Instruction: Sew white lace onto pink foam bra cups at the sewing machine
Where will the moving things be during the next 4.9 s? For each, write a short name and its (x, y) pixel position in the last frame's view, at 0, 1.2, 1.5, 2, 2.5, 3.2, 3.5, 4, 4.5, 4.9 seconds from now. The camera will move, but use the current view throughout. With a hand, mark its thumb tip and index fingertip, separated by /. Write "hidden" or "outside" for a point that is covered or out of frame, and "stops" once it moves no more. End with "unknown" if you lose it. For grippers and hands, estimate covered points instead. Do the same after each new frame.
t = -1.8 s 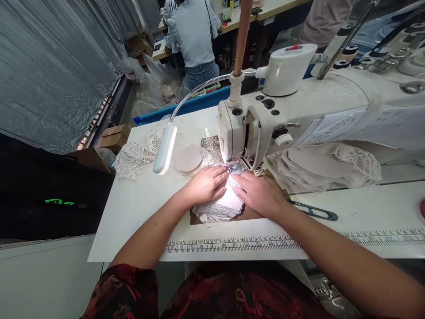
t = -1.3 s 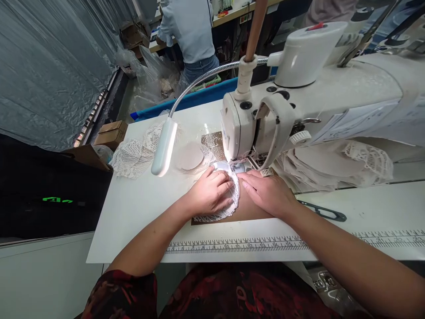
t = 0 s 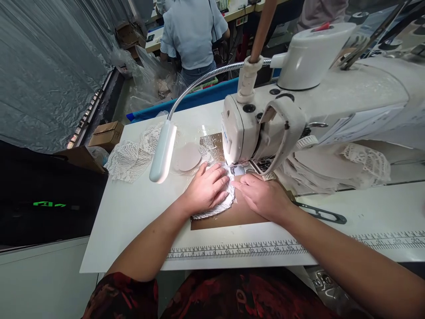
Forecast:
pink foam bra cup with white lace: (216, 195) (217, 190) (216, 186) (214, 179) (213, 177) (212, 175) stops
left hand: (228, 192)/(231, 180) (225, 189)/(233, 178) (224, 187)/(233, 178) (224, 183)/(230, 172) (226, 195)/(231, 185) (221, 185)/(219, 188) (225, 195)/(231, 185) (224, 193)/(230, 182) (225, 197)/(231, 190) (226, 190)/(221, 195)
right hand: (243, 187)/(235, 185) (245, 183)/(236, 181) (245, 183)/(236, 181) (245, 184)/(233, 179) (247, 184)/(232, 180) (247, 187)/(232, 183) (248, 189)/(235, 185) (248, 187)/(235, 181) (248, 197)/(231, 194) (247, 197)/(231, 195)

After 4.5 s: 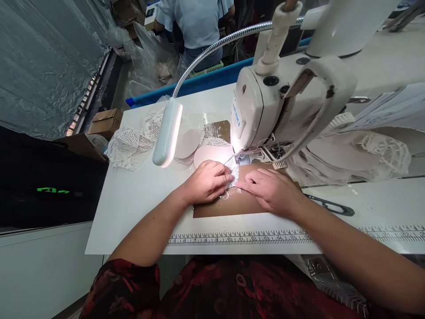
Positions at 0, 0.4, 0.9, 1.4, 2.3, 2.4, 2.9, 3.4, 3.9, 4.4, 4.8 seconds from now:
pink foam bra cup with white lace: (216, 161) (215, 161) (215, 162) (216, 162) (215, 157) (214, 155) (210, 151) (217, 175) (212, 173) (211, 168) (210, 165)
left hand: (229, 187)/(235, 180) (230, 179)/(225, 185) (230, 188)/(236, 184) (229, 193)/(238, 189) (233, 177)/(238, 167) (232, 176)/(238, 168) (229, 172)/(235, 161) (232, 180)/(228, 174) (238, 187)/(239, 174) (235, 182)/(239, 170) (230, 176)/(237, 166)
right hand: (253, 187)/(235, 184) (251, 187)/(235, 185) (254, 187)/(234, 184) (250, 187)/(237, 185) (251, 182)/(239, 178) (252, 179)/(240, 175) (255, 176)/(238, 170) (258, 175)/(247, 172) (249, 190)/(244, 189) (251, 184)/(242, 180) (250, 180)/(240, 173)

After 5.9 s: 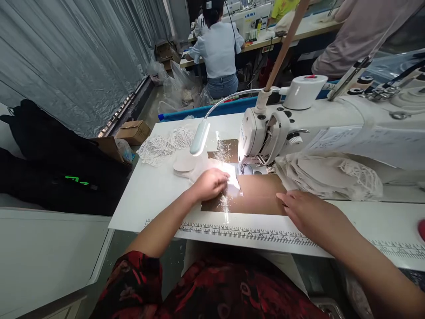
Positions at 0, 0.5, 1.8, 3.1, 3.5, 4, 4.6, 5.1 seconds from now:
pink foam bra cup with white lace: (218, 176) (229, 197) (230, 210) (234, 217) (238, 215) (239, 216) (240, 219) (240, 220)
pink foam bra cup with white lace: (187, 164) (187, 164) (187, 164) (187, 164) (187, 164) (187, 164) (187, 164) (203, 177)
black thread snips: hidden hidden (243, 187) (241, 188) (246, 191) (247, 187) (242, 190) (240, 214)
left hand: (227, 185)/(232, 187) (227, 185)/(226, 168) (235, 191)/(236, 197) (226, 196)/(233, 184) (221, 196)/(218, 195) (237, 192)/(237, 194) (240, 195)/(236, 202) (208, 172)/(206, 162)
right hand: (289, 205)/(280, 202) (300, 209)/(291, 205) (237, 189)/(237, 191) (233, 196)/(236, 195) (238, 194)/(243, 199) (243, 189)/(237, 188) (238, 191)/(238, 194) (245, 212)/(240, 214)

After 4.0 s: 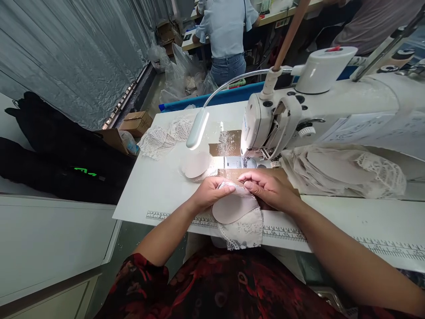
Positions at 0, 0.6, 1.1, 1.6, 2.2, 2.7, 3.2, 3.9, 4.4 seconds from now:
pink foam bra cup with white lace: (238, 213) (240, 215) (240, 215) (264, 221) (258, 216) stops
pink foam bra cup with white lace: (197, 165) (197, 165) (203, 171) (206, 190) (209, 200) (212, 200) stops
black thread snips: (248, 183) (242, 186) (240, 209) (234, 177) stops
left hand: (237, 188)/(237, 189) (240, 191)/(236, 197) (208, 165)/(207, 155) (213, 171)/(214, 171) (228, 185)/(224, 185) (230, 183)/(229, 187) (230, 184)/(227, 188) (231, 186)/(215, 186) (232, 187)/(217, 189)
right hand: (243, 185)/(238, 183) (238, 186)/(239, 190) (246, 208)/(241, 210) (226, 185)/(224, 178) (227, 181)/(231, 187) (233, 182)/(230, 180) (231, 179)/(231, 182) (229, 182)/(229, 183) (227, 179)/(229, 182)

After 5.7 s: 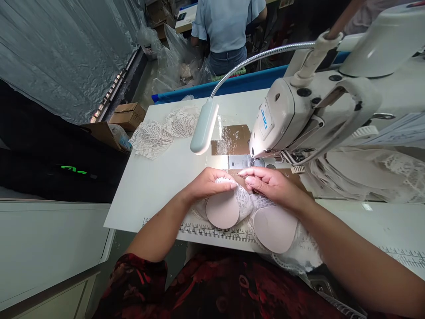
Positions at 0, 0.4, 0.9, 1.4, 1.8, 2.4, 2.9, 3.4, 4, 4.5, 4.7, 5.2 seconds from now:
pink foam bra cup with white lace: (280, 232) (280, 232) (281, 233) (281, 233) (281, 232) (280, 232) (242, 213) (175, 119) (182, 122) stops
pink foam bra cup with white lace: (223, 208) (224, 211) (229, 214) (227, 211) (226, 212) (223, 207) (205, 204) (137, 131) (140, 132) (147, 140) stops
black thread snips: (250, 179) (242, 185) (249, 184) (250, 181) (241, 186) (282, 192) (258, 194) (185, 131) (267, 192) (315, 234) (329, 246) (398, 189)
left hand: (237, 185)/(234, 188) (240, 189)/(231, 190) (237, 193)/(234, 191) (236, 190)/(233, 189) (237, 190)/(234, 190) (231, 190)/(229, 185) (206, 196)/(205, 195) (146, 129)/(146, 122) (148, 130)/(146, 118) (251, 195)/(252, 184) (359, 198)/(379, 187) (321, 177)/(351, 162)
right hand: (245, 179)/(238, 177) (239, 187)/(238, 187) (238, 187)/(237, 187) (246, 182)/(241, 180) (238, 188)/(235, 187) (267, 202)/(270, 193) (246, 196)/(239, 190) (181, 130)/(173, 124) (257, 190)/(246, 179) (314, 237)/(295, 225) (324, 243)/(304, 231) (382, 190)/(373, 170)

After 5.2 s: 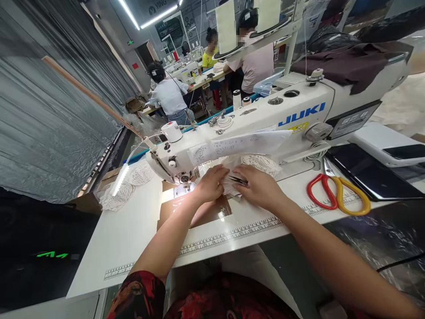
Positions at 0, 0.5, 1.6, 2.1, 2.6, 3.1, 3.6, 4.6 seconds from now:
black thread snips: (239, 180) (237, 179) (228, 216) stops
pink foam cup with loose lace: hidden (231, 179) (181, 233) (162, 232) (117, 225) stops
pink foam cup with loose lace: hidden (233, 182) (177, 242) (167, 246) (161, 245) (156, 243) (159, 237) (163, 257)
left hand: (219, 185)/(229, 171) (223, 176)/(227, 169) (176, 244)/(173, 219) (144, 236)/(150, 232) (128, 234)/(121, 217) (143, 238)/(150, 249) (155, 241)/(158, 244) (137, 297)/(162, 240)
right hand: (236, 183)/(232, 173) (233, 181)/(232, 176) (213, 223)/(209, 209) (180, 240)/(183, 242) unknown

